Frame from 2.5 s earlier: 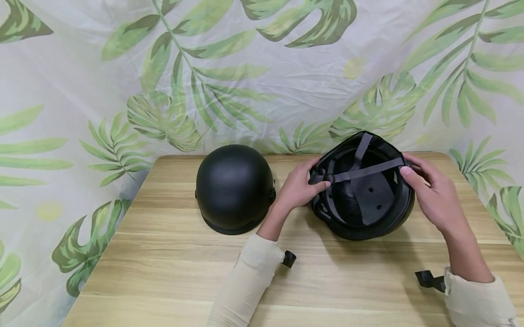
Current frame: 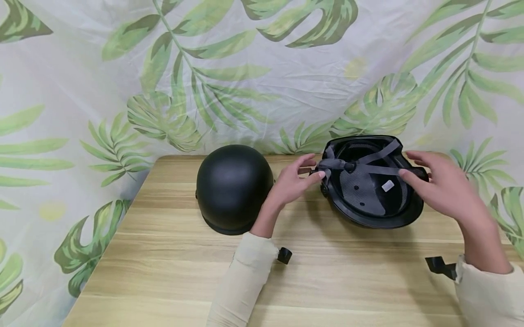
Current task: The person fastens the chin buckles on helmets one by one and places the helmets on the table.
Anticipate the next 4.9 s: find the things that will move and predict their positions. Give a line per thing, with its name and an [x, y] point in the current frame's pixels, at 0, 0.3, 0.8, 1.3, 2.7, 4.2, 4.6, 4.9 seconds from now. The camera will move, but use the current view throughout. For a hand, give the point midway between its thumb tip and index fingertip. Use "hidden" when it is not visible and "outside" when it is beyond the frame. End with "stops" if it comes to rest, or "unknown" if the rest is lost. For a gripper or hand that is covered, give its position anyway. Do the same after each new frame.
left hand: [309, 163] [304, 162] [302, 163] [302, 163] [303, 169] [295, 155] stops
right hand: [391, 160] [358, 156] [324, 169] [326, 170] [345, 164] [335, 169] [329, 171] [331, 165]

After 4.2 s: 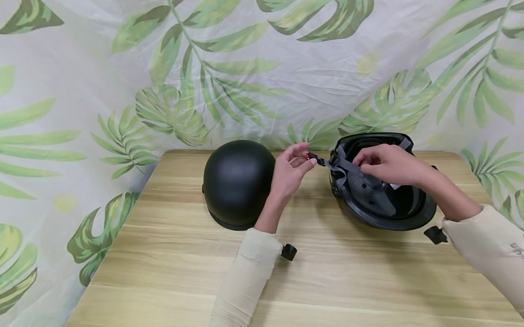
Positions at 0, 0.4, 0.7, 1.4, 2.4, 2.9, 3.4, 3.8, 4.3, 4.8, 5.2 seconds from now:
left hand: [303, 152] [305, 150] [305, 150] [309, 150] [333, 160] [335, 152] [336, 150] [341, 155] [352, 163] stops
right hand: [345, 167] [338, 169] [341, 163] [350, 157] [379, 166] [371, 170] stops

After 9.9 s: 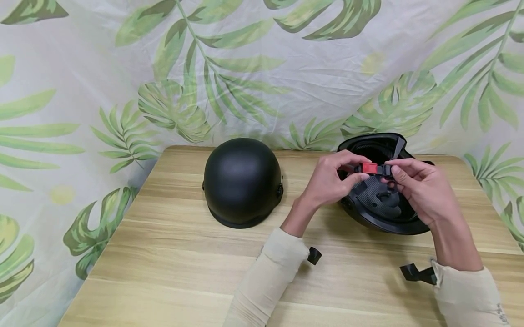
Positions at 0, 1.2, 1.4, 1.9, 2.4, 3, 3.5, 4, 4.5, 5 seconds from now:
black helmet with grey chin strap and red buckle: [385, 184] [385, 184] [386, 184] [388, 185] [387, 184] [386, 183] [386, 184] [386, 184] [380, 182] [371, 179]
left hand: [359, 171] [355, 168] [353, 168] [344, 164] [332, 163] [326, 168] [324, 173] [328, 176] [328, 169] [326, 163]
right hand: [376, 167] [375, 166] [376, 166] [397, 160] [416, 162] [417, 173] [413, 175] [410, 175] [405, 176] [395, 181]

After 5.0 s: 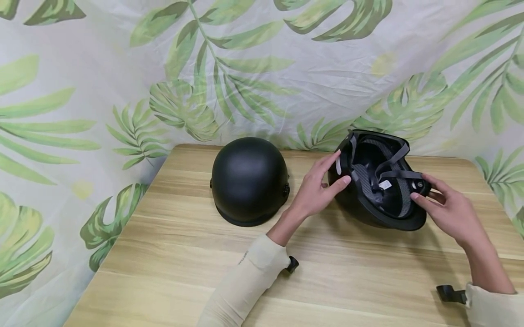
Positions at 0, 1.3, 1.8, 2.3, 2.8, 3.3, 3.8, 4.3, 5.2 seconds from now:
black helmet with grey chin strap and red buckle: [379, 181] [368, 180] [367, 180] [366, 179] [364, 178] [362, 181] stops
left hand: [333, 164] [334, 161] [342, 157] [339, 159] [338, 156] [338, 158] [334, 156] unknown
right hand: [404, 183] [390, 191] [387, 194] [385, 195] [380, 197] [377, 200] [375, 201] [392, 174] [365, 155]

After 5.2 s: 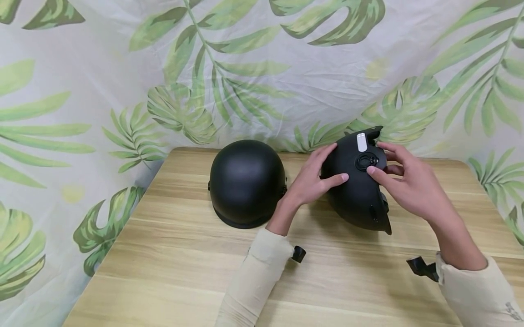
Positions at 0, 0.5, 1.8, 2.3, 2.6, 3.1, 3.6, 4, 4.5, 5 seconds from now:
black helmet with grey chin strap and red buckle: [355, 182] [360, 181] [384, 183] [385, 184] [388, 184] [394, 184] [395, 184] stops
left hand: [331, 159] [333, 160] [340, 162] [342, 163] [342, 165] [346, 164] [347, 162] [348, 163] stops
right hand: [361, 156] [370, 155] [412, 157] [414, 159] [417, 159] [426, 160] [424, 162] [428, 162] [422, 163] [420, 167]

